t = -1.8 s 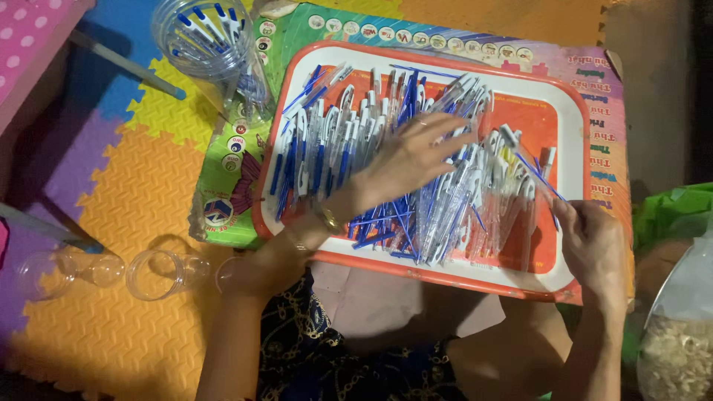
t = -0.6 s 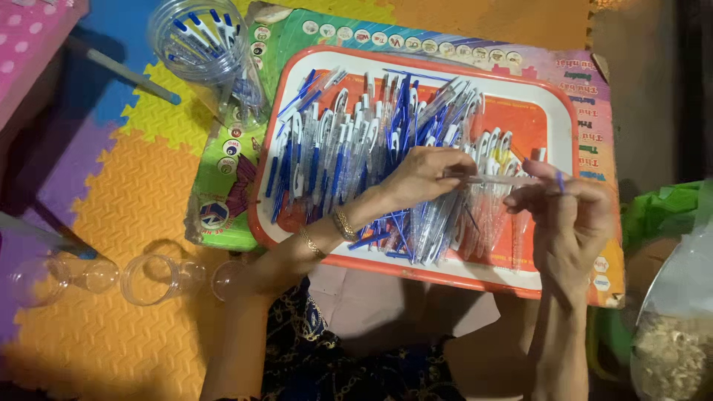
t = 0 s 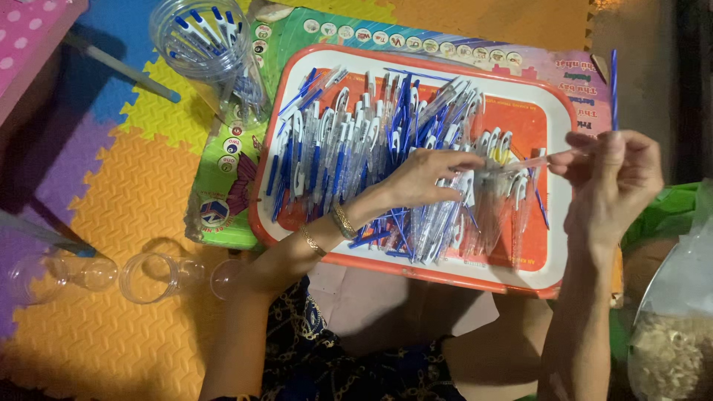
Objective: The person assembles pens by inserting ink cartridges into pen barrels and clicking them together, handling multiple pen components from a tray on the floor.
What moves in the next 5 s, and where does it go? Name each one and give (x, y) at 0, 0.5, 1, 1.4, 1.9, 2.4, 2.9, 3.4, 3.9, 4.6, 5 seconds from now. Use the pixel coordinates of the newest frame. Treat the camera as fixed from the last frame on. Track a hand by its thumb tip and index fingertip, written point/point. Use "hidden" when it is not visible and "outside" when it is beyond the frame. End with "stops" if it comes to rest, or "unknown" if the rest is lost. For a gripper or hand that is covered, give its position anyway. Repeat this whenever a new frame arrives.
blue ink refill: (614, 98) (629, 126) (578, 131) (681, 176) (531, 187) (536, 176) (542, 166) (573, 164) (633, 134) (543, 195) (530, 209)
clear pen barrel with white clip: (537, 162) (553, 176) (548, 190) (580, 166) (549, 192) (514, 231) (514, 231) (514, 231) (514, 231) hidden hidden
clear pen with white clip: hidden hidden hidden hidden hidden hidden hidden (219, 28) (347, 108) (458, 195) (456, 205)
left hand: (462, 196)/(484, 161) (467, 186)/(477, 158) (476, 197)/(487, 174) (472, 180)/(481, 162) (460, 163)/(470, 146) (210, 38)/(231, 32) (249, 46)/(246, 38) (200, 1)/(207, 2) (346, 61)/(352, 55) (459, 201)/(481, 154) (457, 214)/(481, 161)
right hand: (618, 134)/(609, 140) (613, 156)/(602, 158) (564, 162)/(564, 161) (646, 195)/(634, 201) (548, 204)/(553, 213) (530, 191)/(530, 198) (552, 195)/(540, 203) (574, 193)/(555, 197) (568, 169)/(569, 180) (508, 194)/(501, 190) (485, 201)/(491, 193)

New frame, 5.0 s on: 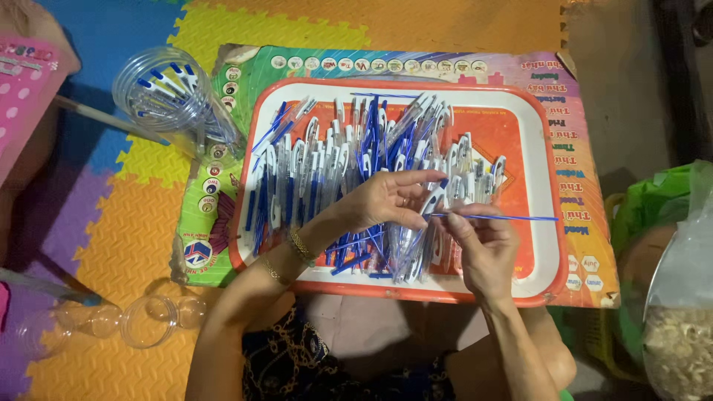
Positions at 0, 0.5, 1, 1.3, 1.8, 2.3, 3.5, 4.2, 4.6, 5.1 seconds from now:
blue ink refill: (496, 217) (496, 227) (491, 238) (492, 240) (493, 235) (491, 233) (499, 218) (492, 223) stops
left hand: (424, 230)/(443, 174) (419, 233)/(443, 186) (420, 231)/(440, 191) (421, 232)/(440, 191) (428, 238)/(445, 190) (431, 211)/(438, 187) (426, 180)/(430, 178) (426, 186)/(430, 183) (427, 184)/(432, 181) (427, 191)/(431, 185)
right hand: (451, 214)/(456, 205) (441, 218)/(450, 214) (440, 224)/(449, 223) (440, 223)/(450, 221) (439, 223)/(450, 220) (436, 220)/(445, 220) (443, 208)/(452, 209) (436, 212)/(448, 211) (437, 214)/(447, 216) (433, 216)/(444, 216)

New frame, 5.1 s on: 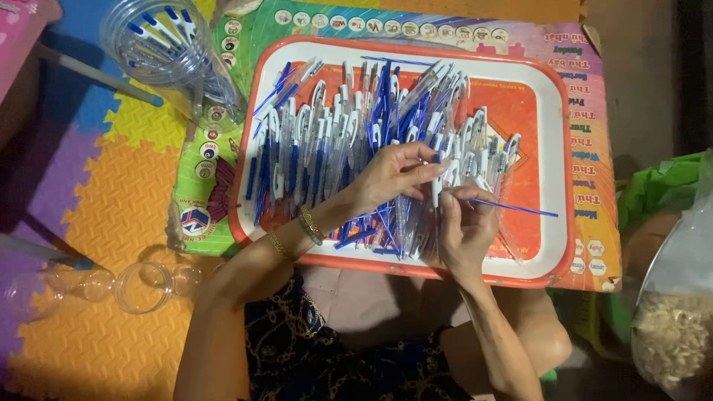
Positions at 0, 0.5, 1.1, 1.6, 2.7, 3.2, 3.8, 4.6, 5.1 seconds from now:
blue ink refill: (507, 206) (505, 210) (504, 210) (495, 200) (492, 186) (430, 132) (467, 124) (539, 153) (547, 146)
clear pen with white clip: (436, 200) (435, 201) (435, 201) (428, 205) (429, 206) (424, 166) (441, 182) (496, 201) (520, 190)
blue pen plunger: hidden hidden hidden (421, 153) (396, 133) (398, 142) (408, 155) (397, 147) (391, 141)
left hand: (442, 168)/(445, 162) (443, 164)/(446, 160) (441, 168)/(443, 162) (428, 139)/(427, 139) (393, 101)/(391, 108) (419, 158)/(426, 137) (419, 164)/(423, 162) (404, 150)/(411, 148) (395, 144)/(402, 138)
right hand: (445, 195)/(457, 195) (445, 194)/(457, 198) (447, 195)/(458, 197) (439, 190)/(452, 188) (444, 198)/(454, 192) (441, 173)/(446, 167) (475, 169)/(495, 174) (521, 194)/(518, 199) (526, 165)/(526, 180)

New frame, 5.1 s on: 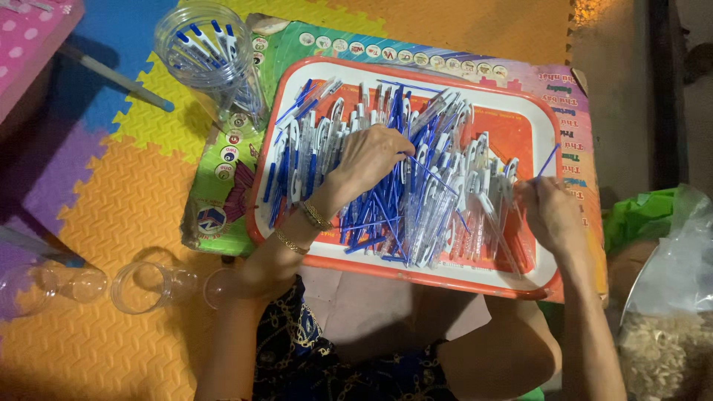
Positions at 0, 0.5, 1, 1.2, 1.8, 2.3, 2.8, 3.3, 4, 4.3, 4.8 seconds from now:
blue ink refill: (544, 167) (436, 171) (492, 179) (519, 180) (540, 201) (534, 203) (534, 204) (532, 217) stops
clear pen with white clip: hidden hidden hidden hidden hidden hidden hidden (215, 10) (399, 159) (402, 126) (385, 126)
left hand: (407, 157)/(414, 152) (413, 157)/(419, 159) (391, 159)/(397, 168) (394, 153)/(411, 149) (405, 156)/(416, 141) (283, 36)/(294, 25) (244, 51)/(214, 39) outside (398, 146)/(413, 132) (400, 95)/(412, 80) (378, 98)/(380, 78)
right hand: (524, 183)/(523, 197) (440, 201)/(442, 197) (486, 207)/(489, 207) (508, 200)/(508, 202) (535, 219)/(531, 239) (530, 219)/(535, 217) (524, 218)/(529, 214) (501, 216)/(504, 206) (498, 238)/(494, 233) (459, 213)/(460, 216) (401, 197)/(408, 185)

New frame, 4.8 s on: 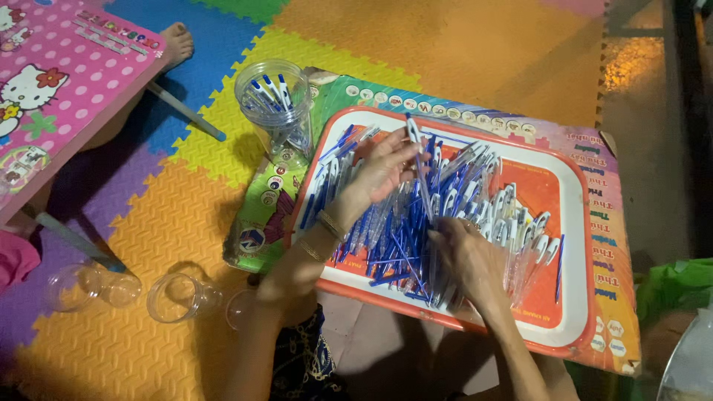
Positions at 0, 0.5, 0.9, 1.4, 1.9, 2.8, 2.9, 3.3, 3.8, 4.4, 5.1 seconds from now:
clear plastic jar of pens: (276, 108) (273, 103) (181, 104) (181, 234) (180, 239) hidden hidden hidden hidden hidden hidden
clear pen with white clip: (421, 169) (441, 237) (457, 249) (457, 258) (425, 254) (410, 199) (419, 192) (445, 189) (449, 218) (459, 231) (460, 236)
blue ink refill: hidden hidden hidden hidden hidden hidden hidden (474, 244) (550, 223) (526, 245) (532, 254)
left hand: (417, 144)/(419, 127) (324, 131)/(302, 82) (205, 123)/(194, 112) (107, 208)/(123, 211) (214, 249)/(197, 223) (402, 170)/(416, 159) (413, 169)/(423, 149) (428, 165)/(439, 142) (450, 198)/(470, 181) (458, 220)/(479, 195) (457, 230)/(476, 207)
right hand: (431, 235)/(438, 224) (457, 230)/(448, 220) (469, 237)/(459, 226) (466, 260)/(455, 253) (421, 278)/(415, 263) (432, 287)/(441, 288) (435, 282)/(441, 285) (483, 263)/(483, 271) (514, 225)/(523, 219) (479, 229)/(489, 228) (480, 235)/(495, 238)

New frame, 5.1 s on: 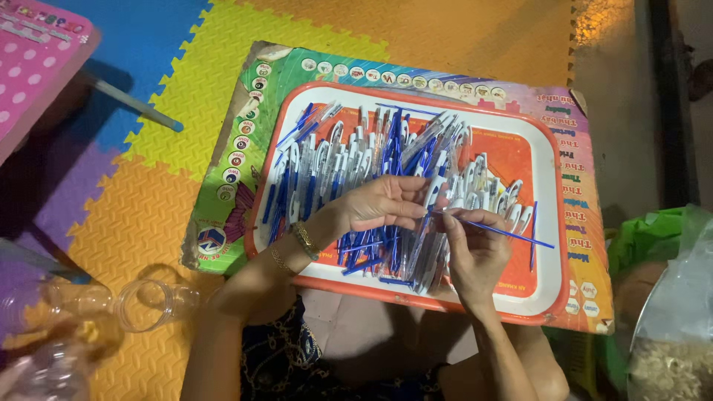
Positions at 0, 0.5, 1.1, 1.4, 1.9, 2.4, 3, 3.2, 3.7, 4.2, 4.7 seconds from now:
clear pen with white clip: (427, 218) (429, 223) (430, 231) (430, 231) (430, 231) (433, 225) (420, 228) (426, 225) (425, 225) (435, 218) (448, 206)
blue ink refill: (499, 232) (500, 236) (487, 270) (500, 262) (496, 254) (498, 231) (478, 235) (484, 221) (482, 219) (452, 189) (459, 157)
left hand: (423, 212)/(442, 185) (431, 220)/(444, 194) (434, 206)/(447, 199) (432, 203)/(448, 198) (432, 208)/(446, 199) (439, 210)/(447, 189) (411, 158)/(419, 167) (417, 162)/(419, 167) (416, 162)/(411, 164) (412, 180)/(422, 157) (426, 205)/(430, 196)
right hand: (446, 216)/(461, 217) (448, 217)/(464, 221) (444, 226)/(452, 237) (451, 226)/(463, 237) (445, 227)/(460, 233) (446, 214)/(461, 217) (428, 220)/(442, 222) (433, 217)/(444, 216) (434, 216)/(448, 215) (450, 224)/(446, 215) (462, 203)/(461, 209)

